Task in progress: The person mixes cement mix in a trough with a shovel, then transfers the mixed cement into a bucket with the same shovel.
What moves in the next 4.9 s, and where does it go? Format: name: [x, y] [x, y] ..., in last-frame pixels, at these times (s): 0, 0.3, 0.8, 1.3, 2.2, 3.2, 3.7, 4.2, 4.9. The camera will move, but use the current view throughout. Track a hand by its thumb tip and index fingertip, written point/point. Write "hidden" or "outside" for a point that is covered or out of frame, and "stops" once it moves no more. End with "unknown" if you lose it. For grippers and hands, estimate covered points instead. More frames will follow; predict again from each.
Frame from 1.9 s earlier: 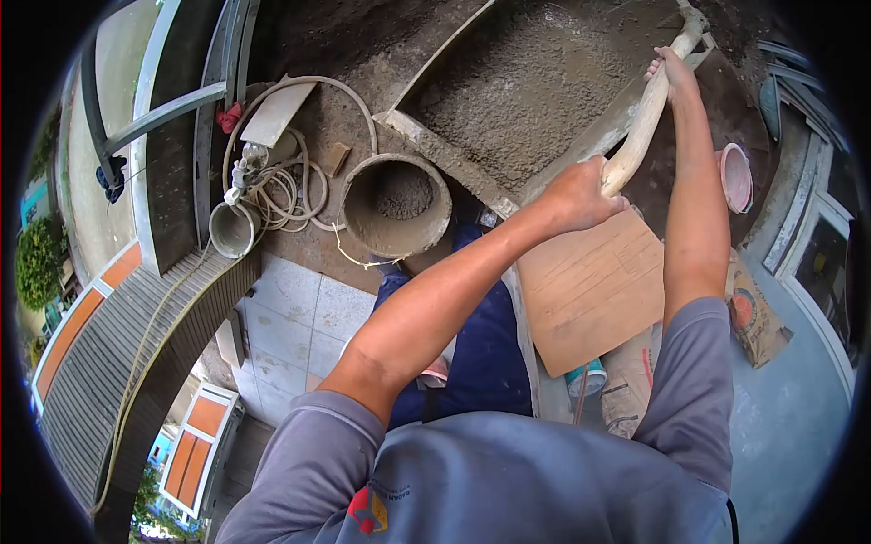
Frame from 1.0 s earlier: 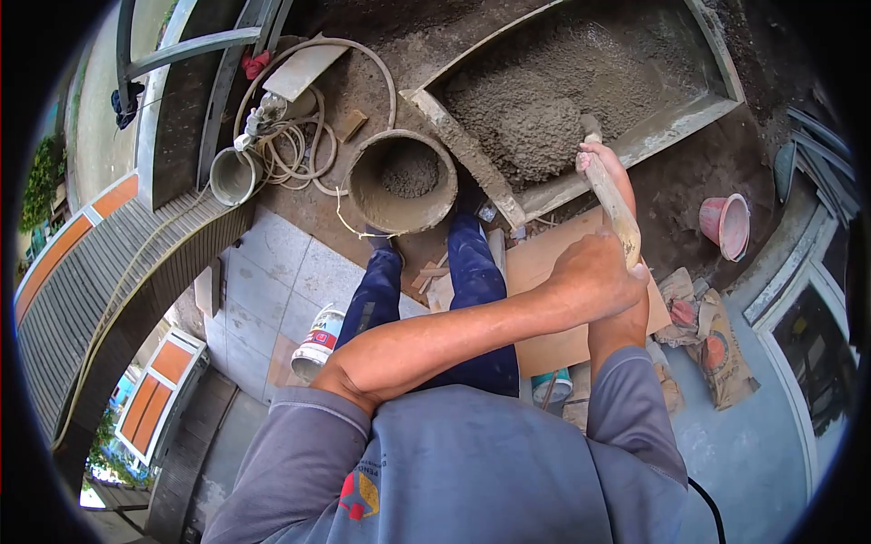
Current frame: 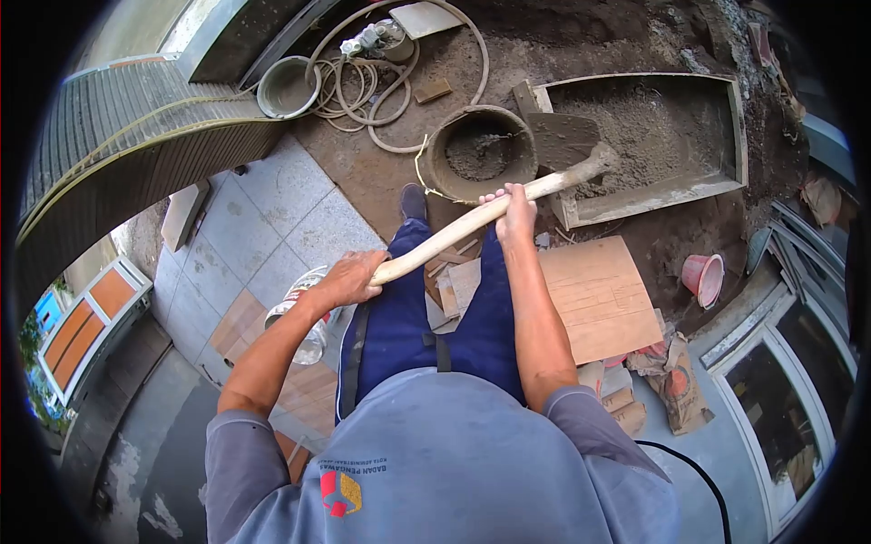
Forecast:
wooden-handled shovel (hoe): [501, 205] [647, 205] [686, 150] [640, 175] [546, 211] [713, 183] [625, 188] [674, 190] [487, 190]
left hand: [379, 289]/[387, 263] [560, 276]/[567, 250] [681, 185]/[670, 172] [687, 218]/[666, 209] [468, 332]/[471, 300] [684, 214]/[681, 201] [654, 230]/[637, 219] [717, 245]/[696, 233] [368, 279]/[372, 256]
right hand: [510, 184]/[508, 187] [670, 182]/[667, 184] [692, 128]/[690, 132] [622, 152]/[623, 156] [553, 174]/[554, 181] [723, 160]/[720, 162] [613, 168]/[613, 172] [659, 167]/[662, 174] [488, 171]/[489, 175]

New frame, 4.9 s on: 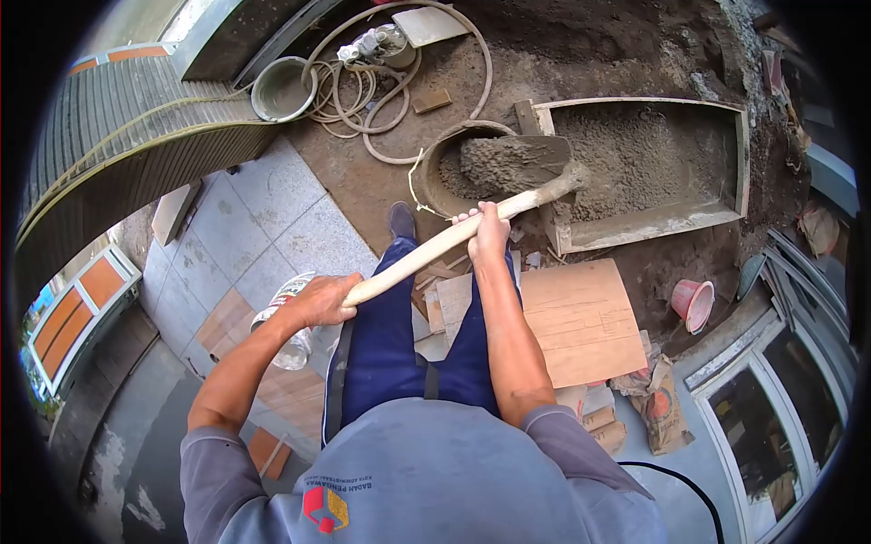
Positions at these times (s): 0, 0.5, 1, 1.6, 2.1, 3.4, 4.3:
wooden-handled shovel (hoe): [479, 222] [656, 224] [624, 213] stops
cement-coated bucket with yellow handle: [470, 170] [470, 170] [470, 170] [470, 170] [476, 174] [462, 176] [275, 202]
left hand: [352, 312]/[357, 289] [581, 295]/[584, 274] [641, 262]/[630, 248] [417, 248]/[405, 244] [307, 403]/[312, 406] [311, 428]/[320, 426] [210, 426]/[217, 426]
right hand: [482, 203]/[482, 207] [675, 196]/[673, 198] [620, 196]/[618, 202] [470, 226]/[469, 231] [404, 193]/[407, 197] [434, 182]/[442, 192] [214, 269]/[213, 275]

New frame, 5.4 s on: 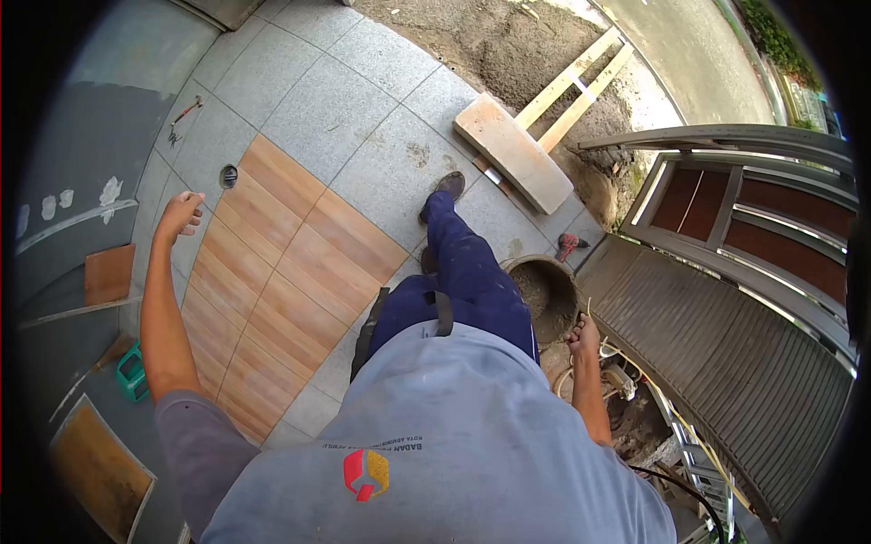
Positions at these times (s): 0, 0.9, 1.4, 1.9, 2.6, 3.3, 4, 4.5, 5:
cement-coated bucket with yellow handle: [542, 299] [528, 29] outside [562, 16] [576, 60] [579, 56] [580, 20] [534, 3] [517, 4]
left hand: [202, 195]/[201, 202] [420, 40]/[429, 61] [500, 22]/[516, 37] [500, 25]/[506, 39] [532, 39]/[536, 50] [564, 17]/[562, 26] outside outside outside
right hand: [584, 314]/[585, 324] [593, 1]/[603, 18] unknown

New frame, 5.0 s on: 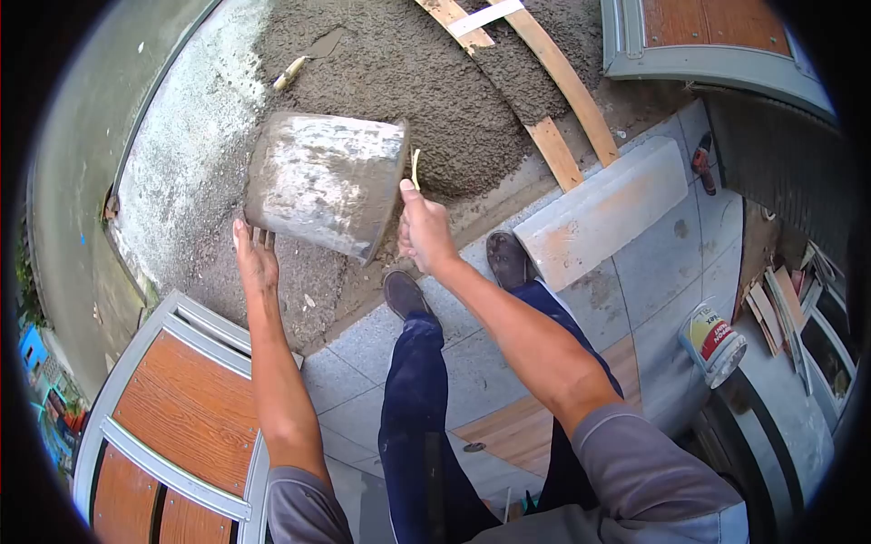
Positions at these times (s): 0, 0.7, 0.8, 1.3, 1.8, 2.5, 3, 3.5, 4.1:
cement-coated bucket with yellow handle: [328, 184] [727, 394] [714, 413] [576, 483] [534, 500] [674, 468] [759, 429] [790, 401] [796, 346]
left hand: [240, 222]/[247, 215] [281, 500]/[288, 491] [283, 505]/[289, 496] outside [451, 537]/[417, 508] [814, 379]/[810, 354] [733, 412]/[708, 406] [821, 290]/[818, 277] [818, 290]/[811, 285]
right hand: [407, 184]/[418, 222] [757, 520]/[736, 532] [738, 517]/[719, 526] [610, 513]/[602, 518] [561, 536]/[552, 535] [695, 511]/[692, 514] [778, 471]/[774, 470] [809, 439]/[806, 438] [819, 367]/[817, 369]

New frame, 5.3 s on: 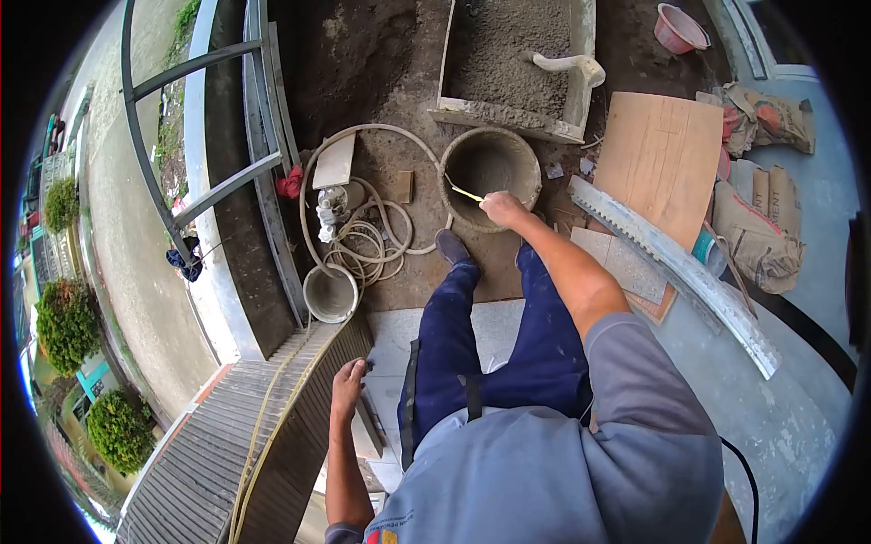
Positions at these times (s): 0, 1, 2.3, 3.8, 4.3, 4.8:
wooden-handled shovel (hoe): [558, 64] [553, 60] [550, 82] [562, 56] [569, 42] [567, 31]
left hand: [359, 364]/[362, 362] [600, 58]/[594, 68] [641, 140]/[615, 147] [605, 79]/[602, 91] [610, 16]/[607, 31] [649, 31]/[628, 53]
right hand: [481, 205]/[486, 207] [528, 59]/[533, 67] [523, 70]/[525, 73] [544, 54]/[546, 60] [546, 55]/[550, 55] [537, 32]/[545, 31]

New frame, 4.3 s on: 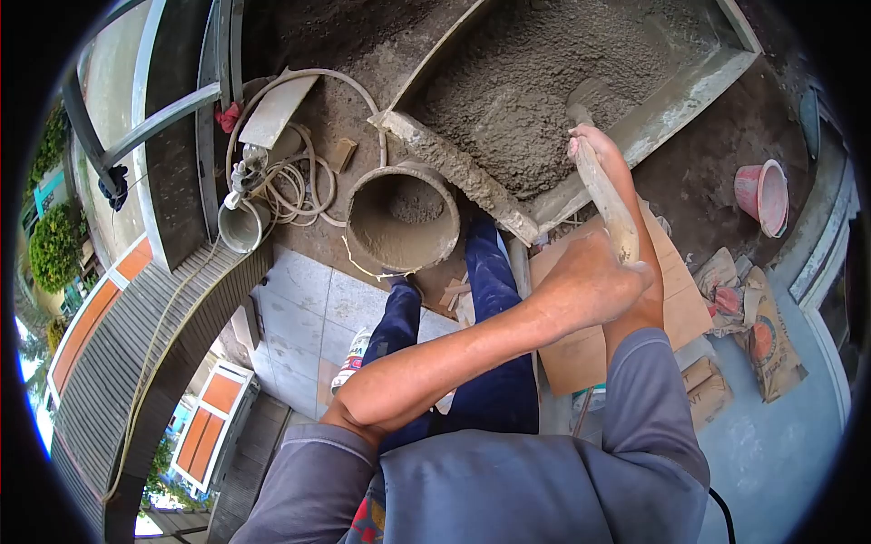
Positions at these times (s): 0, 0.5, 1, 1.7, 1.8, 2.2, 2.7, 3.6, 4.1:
wooden-handled shovel (hoe): [589, 166] [518, 250] [348, 320] [454, 329] [460, 313] [449, 278] [581, 133] [548, 130] [467, 262]
left hand: [638, 269]/[617, 261] [469, 518]/[460, 458] [321, 398]/[320, 388] [399, 400]/[390, 393] [403, 385]/[396, 378] [403, 381]/[395, 374] [464, 319]/[466, 294] [602, 233]/[594, 233] [442, 539]/[459, 477]
right hand: [567, 130]/[572, 135] [539, 139]/[551, 147] [351, 289]/[356, 289] [484, 298]/[475, 307] [488, 287]/[478, 295] [454, 248]/[454, 260] [604, 78]/[605, 84] [532, 105]/[535, 108] [501, 152]/[512, 158]

